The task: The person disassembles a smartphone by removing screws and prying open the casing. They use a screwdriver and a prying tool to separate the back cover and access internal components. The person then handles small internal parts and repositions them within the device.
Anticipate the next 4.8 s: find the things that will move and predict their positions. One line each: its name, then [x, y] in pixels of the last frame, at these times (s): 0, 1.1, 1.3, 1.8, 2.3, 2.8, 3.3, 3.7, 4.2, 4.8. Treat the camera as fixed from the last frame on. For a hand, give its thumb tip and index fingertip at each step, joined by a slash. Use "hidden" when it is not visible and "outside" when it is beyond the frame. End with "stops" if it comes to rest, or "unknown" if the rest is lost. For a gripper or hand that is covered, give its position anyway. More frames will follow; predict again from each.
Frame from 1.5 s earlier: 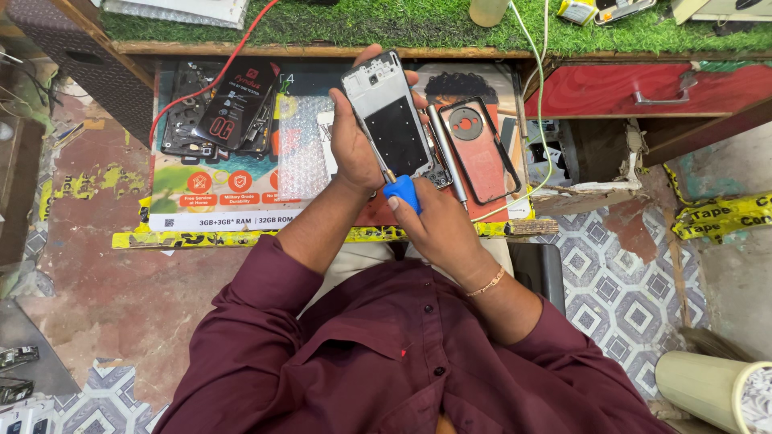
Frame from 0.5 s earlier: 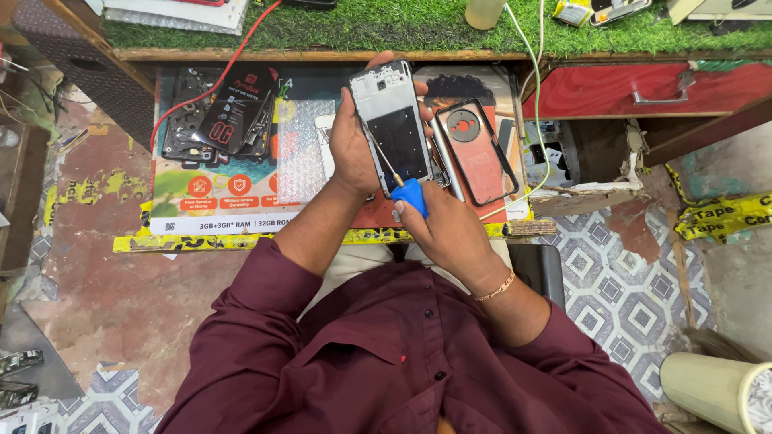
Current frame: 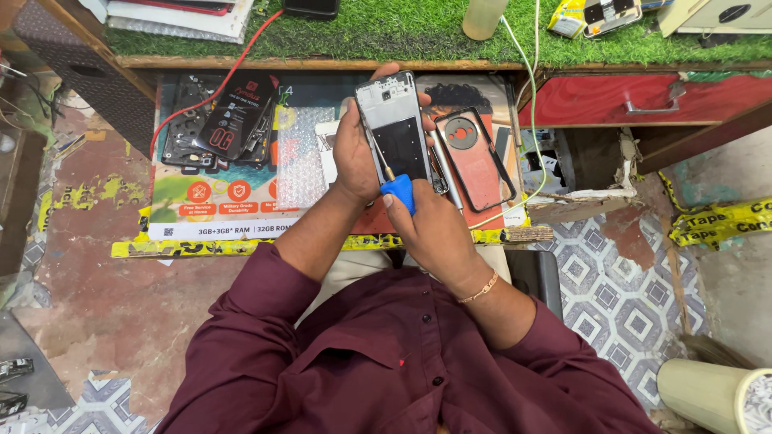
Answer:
silver and black phone frame: [393, 135] [391, 132] [389, 132] [387, 130] [379, 127] [382, 126] [379, 127] [371, 123] stops
blue-handled electric screwdriver tool: [402, 199] [402, 201] [399, 197] [399, 196] [405, 213] [396, 202] [398, 205] [400, 219] [397, 211] [393, 215]
left hand: [349, 94]/[395, 64] [345, 91]/[392, 60] [345, 92]/[393, 61] [342, 90]/[389, 59] [334, 86]/[375, 52] [335, 88]/[374, 55] [335, 85]/[374, 55] [325, 81]/[361, 47] [327, 84]/[364, 51] [316, 86]/[352, 49]
right hand: [388, 197]/[412, 203] [387, 202]/[414, 205] [385, 199]/[412, 203] [384, 199]/[412, 203] [390, 213]/[415, 213] [381, 203]/[410, 206] [383, 209]/[411, 205] [386, 222]/[412, 214] [383, 213]/[407, 203] [379, 217]/[403, 208]

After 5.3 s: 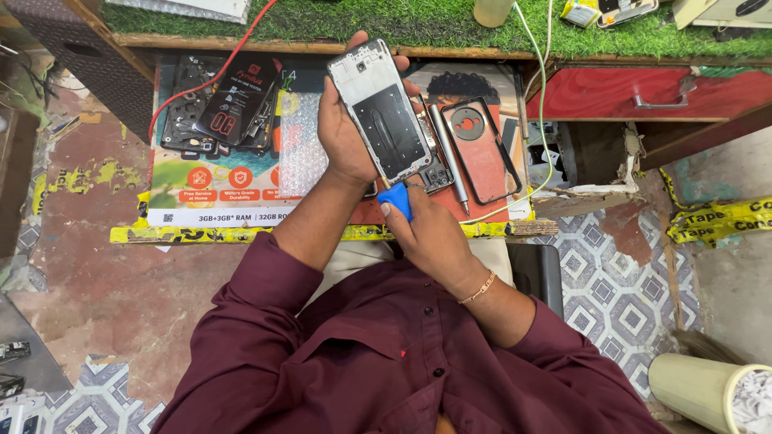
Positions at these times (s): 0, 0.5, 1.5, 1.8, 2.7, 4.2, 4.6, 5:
silver and black phone frame: [379, 112] [381, 111] [370, 104] [361, 95] [351, 95] [373, 106] [378, 106] [356, 92]
blue-handled electric screwdriver tool: [399, 206] [405, 208] [407, 203] [406, 219] [402, 224] [391, 198] [397, 193] [422, 130]
left hand: [325, 73]/[363, 33] [328, 74]/[370, 32] [317, 66]/[355, 23] [303, 61]/[338, 15] [290, 65]/[322, 19] [319, 78]/[356, 37] [328, 78]/[368, 35] [293, 68]/[342, 30]
right hand: [387, 207]/[407, 199] [395, 205]/[397, 198] [396, 205]/[406, 192] [395, 222]/[411, 218] [389, 226]/[406, 221] [380, 201]/[395, 195] [385, 195]/[398, 187] [424, 111]/[425, 123]

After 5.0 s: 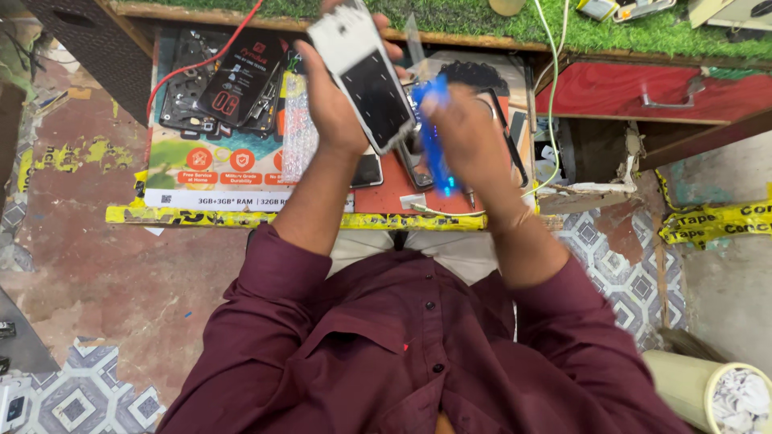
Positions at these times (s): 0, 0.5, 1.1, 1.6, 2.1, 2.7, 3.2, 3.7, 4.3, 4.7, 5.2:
silver and black phone frame: [362, 76] [339, 78] [354, 83] [369, 119] [429, 138] [441, 163] [440, 170] [441, 174] stops
blue-handled electric screwdriver tool: [432, 121] [440, 76] [451, 14] stops
small thin metal prying blade: [413, 201] [413, 201] [405, 195] [432, 166] [477, 118] [435, 120] [430, 130] [431, 136] [431, 143] stops
left hand: [296, 47]/[350, 9] [265, 40]/[328, 23] [277, 43]/[328, 10] [276, 87]/[325, 44] [358, 125]/[408, 87] [391, 145]/[432, 102] [392, 146]/[438, 117] [397, 149]/[440, 119] [398, 149]/[438, 124] stops
right hand: [433, 100]/[431, 112] [437, 55]/[435, 48] [409, 206]/[405, 189] [410, 200]/[406, 194] [477, 125]/[485, 112] [429, 126]/[438, 116] [426, 140]/[433, 130] [429, 148]/[435, 136] [427, 149]/[435, 142] stops

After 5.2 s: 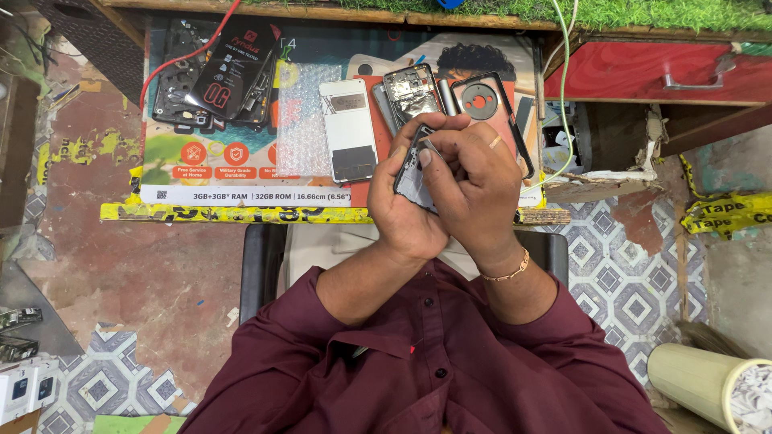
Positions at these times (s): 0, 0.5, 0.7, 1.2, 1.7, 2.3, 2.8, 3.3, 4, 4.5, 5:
small thin metal prying blade: [428, 143] [432, 139] [432, 137] [435, 134] [424, 144] [428, 151] [428, 151] [423, 154] [410, 179] [413, 184] [427, 151]
right hand: [424, 152]/[430, 144] [428, 144]/[433, 141] [430, 143]/[435, 139] [432, 140]/[438, 135] [423, 151]/[429, 144] [424, 161]/[431, 154] [427, 159]/[433, 154] [423, 162]/[428, 154] [412, 185]/[414, 174] [412, 189]/[408, 177] [425, 159]/[430, 152]

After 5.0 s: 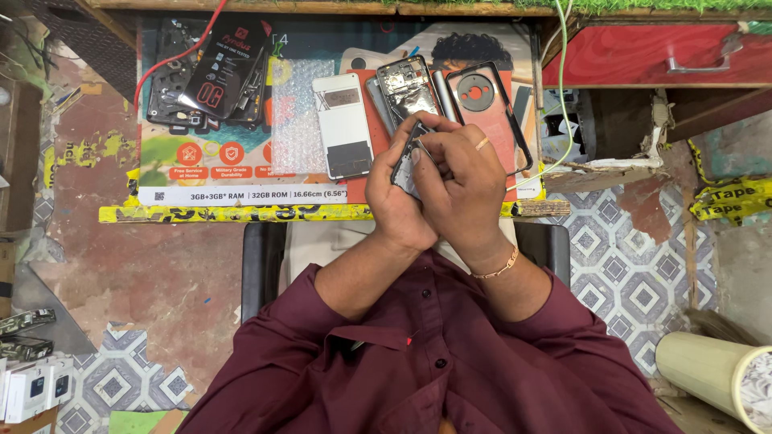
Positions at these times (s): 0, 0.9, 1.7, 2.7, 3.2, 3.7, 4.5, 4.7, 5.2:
silver and black phone frame: [434, 172] [435, 173] [440, 186] [439, 183] [438, 187] [440, 185] [439, 180] [440, 180] [441, 226]
small thin metal prying blade: [419, 143] [407, 182] [452, 137] [438, 125] [432, 135] [429, 144] [406, 182] [410, 178] [540, 122]
left hand: [392, 142]/[424, 115] [393, 141]/[429, 115] [391, 130]/[433, 109] [398, 143]/[433, 109] [401, 147]/[430, 116] [404, 146]/[436, 118] [401, 143]/[437, 122] [404, 140]/[442, 120] [381, 118]/[457, 133]
right hand: [417, 153]/[421, 145] [406, 186]/[406, 173] [451, 143]/[461, 129] [434, 130]/[447, 129] [432, 140]/[445, 140] [430, 150]/[444, 151] [412, 186]/[424, 183] [416, 184]/[425, 178] [516, 129]/[522, 121]

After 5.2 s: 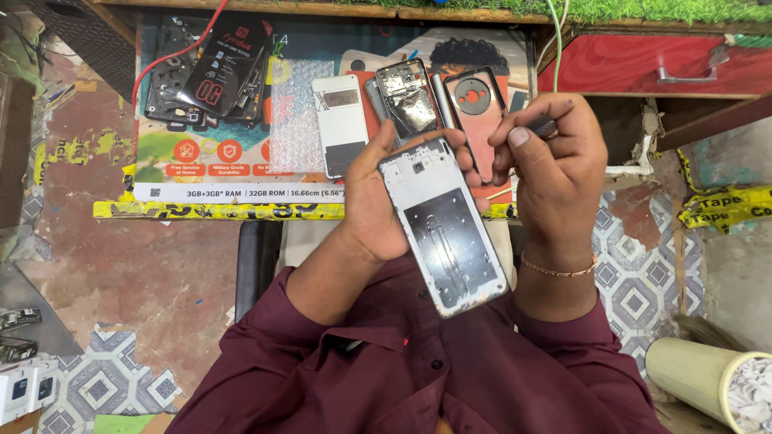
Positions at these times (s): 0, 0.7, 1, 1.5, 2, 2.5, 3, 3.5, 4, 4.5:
silver and black phone frame: [442, 227] [434, 221] [427, 221] [426, 226] [433, 190] [430, 182] [431, 184] [427, 196] stops
small thin metal prying blade: [542, 125] hidden hidden hidden hidden [428, 131] [430, 131] [421, 151] [429, 145] [430, 147]
left hand: [384, 118]/[459, 134] [362, 118]/[440, 127] [366, 121]/[445, 122] [362, 111]/[451, 117] [381, 140]/[423, 116] [371, 146]/[415, 109] [374, 150]/[421, 111] [383, 157]/[428, 134] [385, 159]/[429, 127] [388, 161]/[430, 129]
right hand: [518, 132]/[524, 124] [409, 168]/[428, 115] [434, 146]/[452, 102] [477, 126]/[469, 120] [481, 131]/[481, 97] [425, 143]/[432, 124] [424, 141]/[429, 126] [419, 157]/[426, 144] [423, 152]/[432, 142] [424, 153]/[433, 143]

